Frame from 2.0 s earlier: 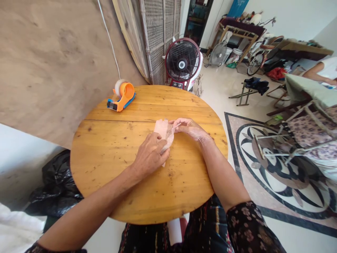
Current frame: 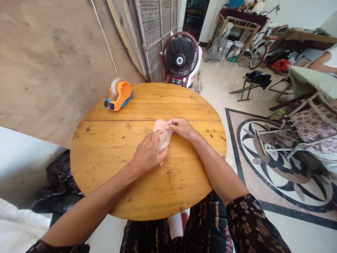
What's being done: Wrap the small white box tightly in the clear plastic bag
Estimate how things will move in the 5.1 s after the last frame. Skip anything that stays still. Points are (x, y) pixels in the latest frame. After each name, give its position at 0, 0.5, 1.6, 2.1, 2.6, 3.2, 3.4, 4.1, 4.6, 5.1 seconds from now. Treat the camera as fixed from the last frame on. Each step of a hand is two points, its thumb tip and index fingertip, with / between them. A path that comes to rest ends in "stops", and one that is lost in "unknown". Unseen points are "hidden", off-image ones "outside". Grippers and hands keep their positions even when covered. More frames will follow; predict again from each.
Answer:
small white and pink box: (161, 130) (160, 130) (162, 130) (161, 132) (161, 132) (158, 137) (158, 138) (153, 149) (151, 153) (149, 155)
clear plastic bag: (164, 138) (163, 140) (164, 139) (164, 139) (165, 138) (161, 141) (160, 143) (156, 156) (154, 155) (151, 159)
left hand: (163, 148)/(162, 134) (164, 148)/(163, 135) (165, 149)/(164, 148) (162, 151)/(163, 149) (162, 150)/(164, 148) (161, 150)/(162, 147) (161, 150)/(160, 149) (159, 161)/(158, 155) (155, 162)/(154, 160) (150, 163)/(153, 162)
right hand: (165, 128)/(166, 129) (162, 128)/(166, 126) (162, 127)/(163, 118) (161, 127)/(164, 126) (161, 127)/(164, 125) (161, 135)/(163, 135) (160, 137)/(162, 137) (153, 152)/(154, 153) (157, 158)/(152, 155) (153, 164)/(148, 161)

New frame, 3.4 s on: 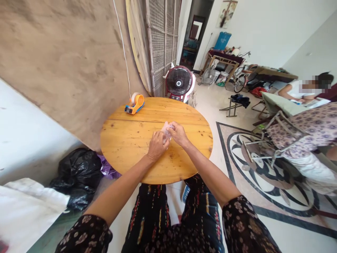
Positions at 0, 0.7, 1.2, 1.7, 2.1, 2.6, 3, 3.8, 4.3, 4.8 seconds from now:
small white and pink box: (166, 130) (163, 135) (161, 138) (160, 139) (161, 141) stops
clear plastic bag: (167, 134) (165, 140) (163, 140) (162, 142) (161, 143) (161, 146) (160, 145) (163, 144) (162, 141) (161, 141)
left hand: (167, 139)/(166, 138) (166, 145)/(165, 141) (163, 145)/(162, 144) (160, 145)/(162, 145) (160, 143)/(163, 133) (161, 143)/(164, 138) (159, 142)/(163, 139) (164, 140)/(162, 141) (161, 134)/(161, 140) (160, 133)/(159, 139)
right hand: (168, 128)/(168, 129) (163, 136)/(164, 137) (165, 141)/(162, 140) (164, 144)/(160, 143) (163, 146)/(159, 146) (165, 152)/(159, 142) (165, 151)/(160, 141) (165, 148)/(163, 136) (163, 144)/(165, 131) (163, 144)/(161, 136)

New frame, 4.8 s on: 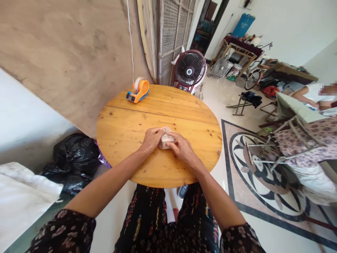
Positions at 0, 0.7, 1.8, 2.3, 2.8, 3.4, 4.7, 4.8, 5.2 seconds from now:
left hand: (165, 130)/(164, 137) (169, 134)/(169, 135) (167, 131)/(168, 131) (166, 131)/(168, 130) (169, 134)/(165, 127) (168, 135)/(168, 132) stops
right hand: (168, 143)/(166, 133) (168, 141)/(169, 131) (170, 135)/(173, 137) (170, 137)/(171, 136) (171, 138)/(172, 136) (170, 139)/(172, 140) (173, 129)/(168, 130) stops

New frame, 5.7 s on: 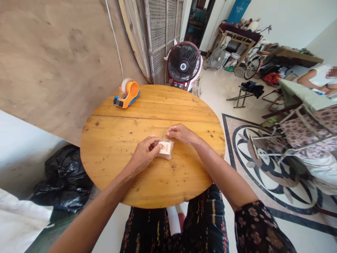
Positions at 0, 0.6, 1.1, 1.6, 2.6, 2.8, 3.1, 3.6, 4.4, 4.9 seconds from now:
left hand: (161, 146)/(163, 142) (161, 145)/(161, 138) (160, 145)/(162, 139) (159, 144)/(162, 140) (162, 149)/(161, 143) (162, 149)/(161, 143) (162, 149)/(162, 144) (163, 147)/(160, 139) (166, 149)/(165, 141) (167, 146)/(165, 138)
right hand: (167, 135)/(169, 137) (166, 135)/(166, 139) (166, 140)/(164, 143) (179, 146)/(177, 137) (174, 141)/(172, 136) (167, 138)/(167, 136) (169, 136)/(168, 137) (167, 135)/(164, 138) (170, 141)/(165, 140) (169, 141)/(164, 141)

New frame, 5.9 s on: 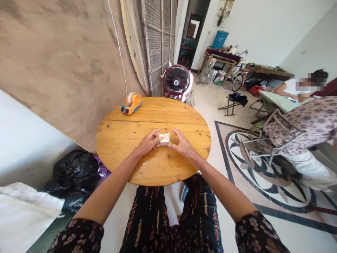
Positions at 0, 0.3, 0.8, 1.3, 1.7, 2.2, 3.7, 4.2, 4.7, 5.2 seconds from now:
left hand: (163, 138)/(161, 129) (162, 138)/(163, 132) (161, 135)/(161, 129) (164, 141)/(163, 130) (163, 141)/(166, 134) (160, 140)/(158, 128) (162, 142)/(164, 134) (161, 142)/(164, 135) (161, 142)/(163, 134) (159, 142)/(159, 130)
right hand: (170, 145)/(171, 130) (167, 143)/(167, 131) (166, 144)/(171, 129) (167, 144)/(170, 130) (167, 144)/(170, 131) (166, 145)/(171, 130) (165, 144)/(168, 133) (166, 143)/(168, 134) (165, 145)/(165, 133) (168, 144)/(172, 130)

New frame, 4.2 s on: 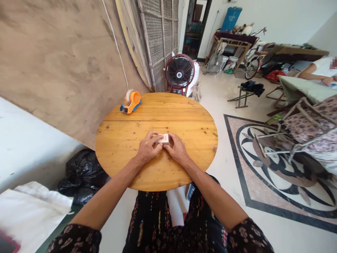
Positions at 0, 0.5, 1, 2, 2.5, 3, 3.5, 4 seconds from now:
clear plastic bag: (163, 140) (163, 140) (161, 143) (162, 142) (161, 144) (160, 144) (158, 147) (161, 149)
left hand: (160, 143)/(163, 136) (160, 143)/(162, 135) (158, 144)/(157, 130) (157, 146)/(159, 130) (159, 147)/(163, 134) (159, 146)/(162, 134) (155, 139)/(157, 134) (159, 143)/(160, 136)
right hand: (165, 144)/(167, 134) (165, 146)/(164, 133) (167, 145)/(172, 129) (166, 148)/(168, 131) (165, 150)/(165, 135) (166, 151)/(165, 135) (167, 154)/(169, 133) (168, 153)/(170, 134)

